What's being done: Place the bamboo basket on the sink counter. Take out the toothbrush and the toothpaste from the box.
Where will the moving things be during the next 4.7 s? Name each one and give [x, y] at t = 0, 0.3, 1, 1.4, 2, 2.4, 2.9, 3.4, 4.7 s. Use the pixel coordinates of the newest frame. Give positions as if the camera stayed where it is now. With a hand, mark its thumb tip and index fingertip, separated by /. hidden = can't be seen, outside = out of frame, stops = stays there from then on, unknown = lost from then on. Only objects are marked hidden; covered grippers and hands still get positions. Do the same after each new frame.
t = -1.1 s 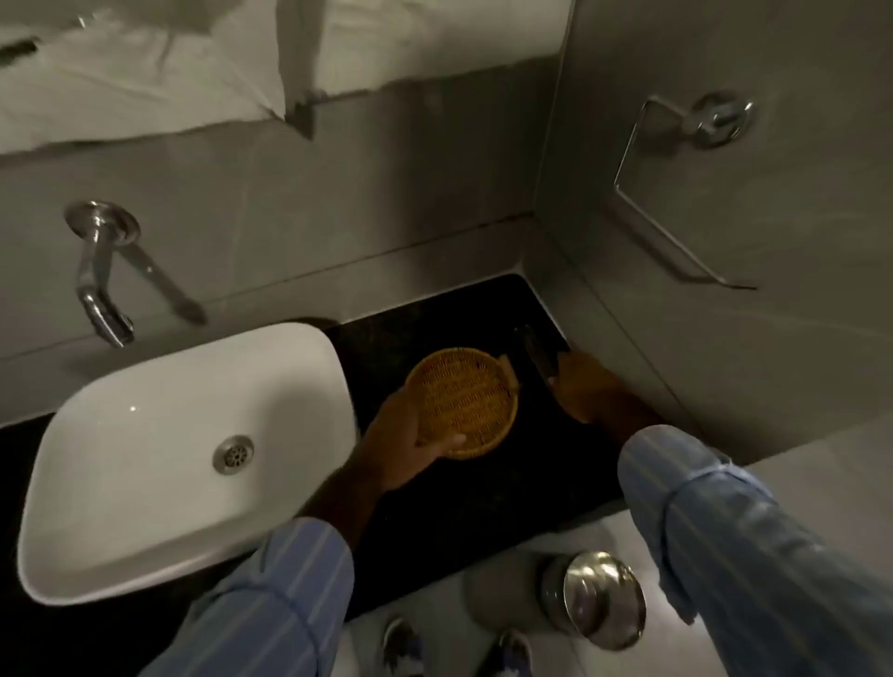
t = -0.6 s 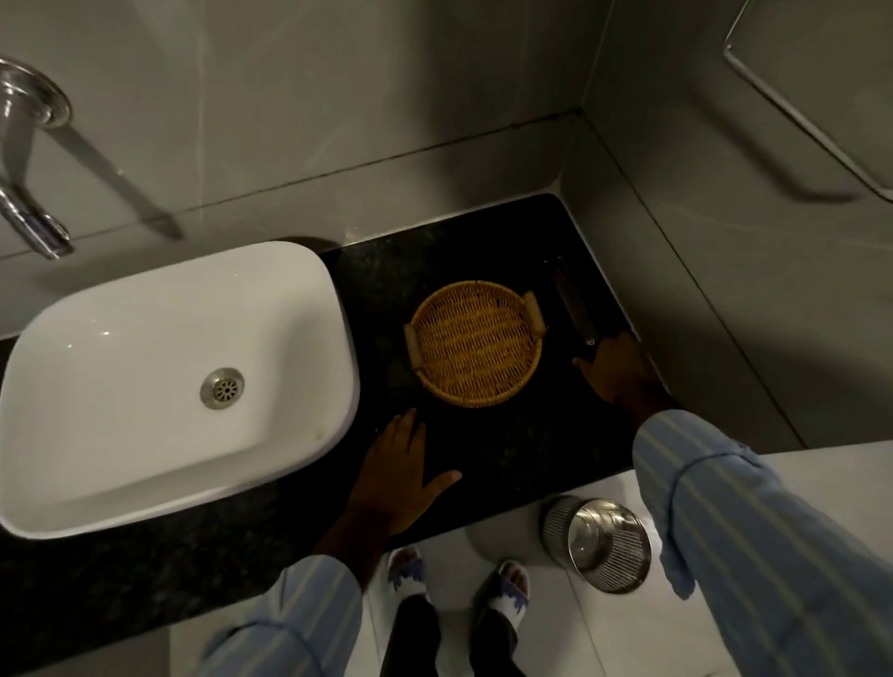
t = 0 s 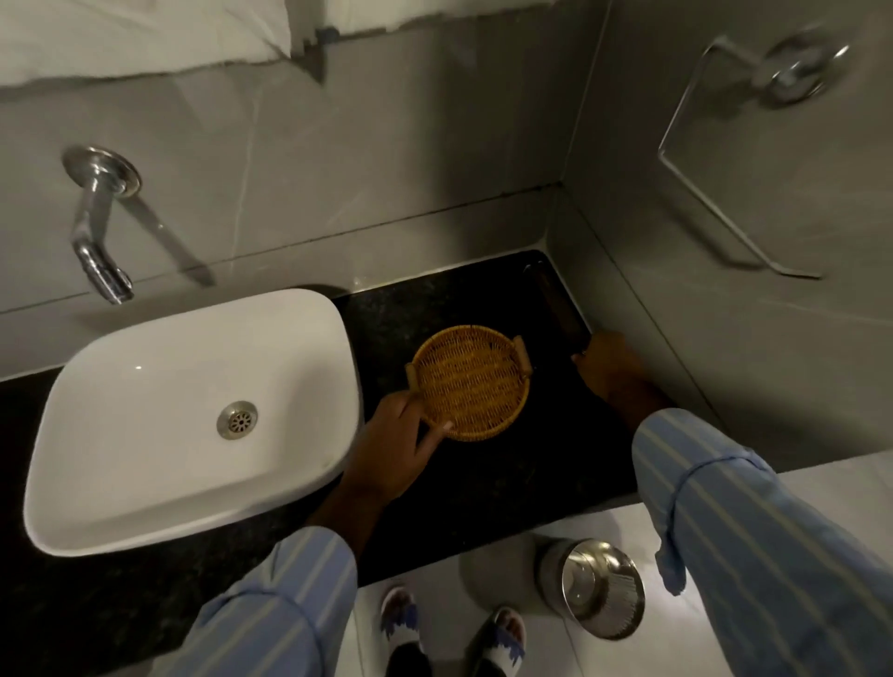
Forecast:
long dark brown box: [561, 307] [535, 270] [529, 239] [533, 241] [578, 185] [588, 135] [605, 47] outside [637, 372]
small red and blue toothpaste tube: hidden hidden hidden hidden hidden hidden hidden [488, 164] [515, 346]
left hand: [445, 415]/[429, 402] [439, 260]/[429, 244] [445, 210]/[464, 199] [476, 178]/[478, 183] [462, 176]/[467, 155] [458, 207]/[475, 189] [479, 177]/[497, 187] [472, 171]/[491, 167] [518, 346]/[521, 354]
right hand: [576, 352]/[593, 354] [577, 318]/[590, 292] [599, 290]/[607, 256] [580, 300]/[596, 266] [580, 174]/[562, 188] [571, 131]/[570, 133] [592, 36]/[624, 24] [597, 25]/outside [634, 360]/[625, 363]

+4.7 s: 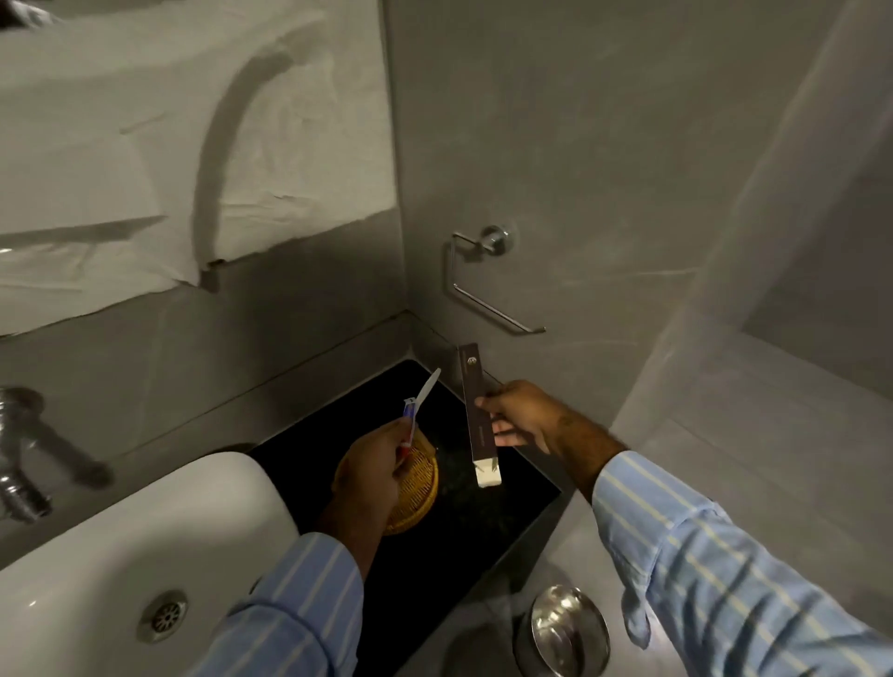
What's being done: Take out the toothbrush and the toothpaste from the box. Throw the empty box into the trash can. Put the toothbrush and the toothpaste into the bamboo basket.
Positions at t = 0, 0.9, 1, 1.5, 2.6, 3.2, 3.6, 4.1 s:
long dark brown box: [477, 408] [638, 643] [636, 646] [607, 614] [525, 591] hidden hidden hidden
white toothbrush: [416, 403] [571, 552] [574, 551] [564, 543] [471, 448] [386, 430] [379, 456] [378, 452]
small red and blue toothpaste tube: [407, 424] [563, 562] [564, 562] [555, 554] [431, 440] [360, 449] [358, 457] [360, 461]
left hand: [410, 424]/[413, 428] [570, 561]/[570, 564] [571, 562]/[571, 565] [556, 551]/[559, 554] [435, 443]/[415, 421] [358, 445]/[352, 439] [351, 452]/[347, 446] [351, 451]/[347, 445]
right hand: [479, 404]/[475, 407] [650, 645]/[640, 652] [647, 651]/[635, 655] [614, 607]/[609, 614] [480, 465]/[475, 456] [389, 438]/[391, 438] [382, 454]/[384, 458] [379, 452]/[384, 459]

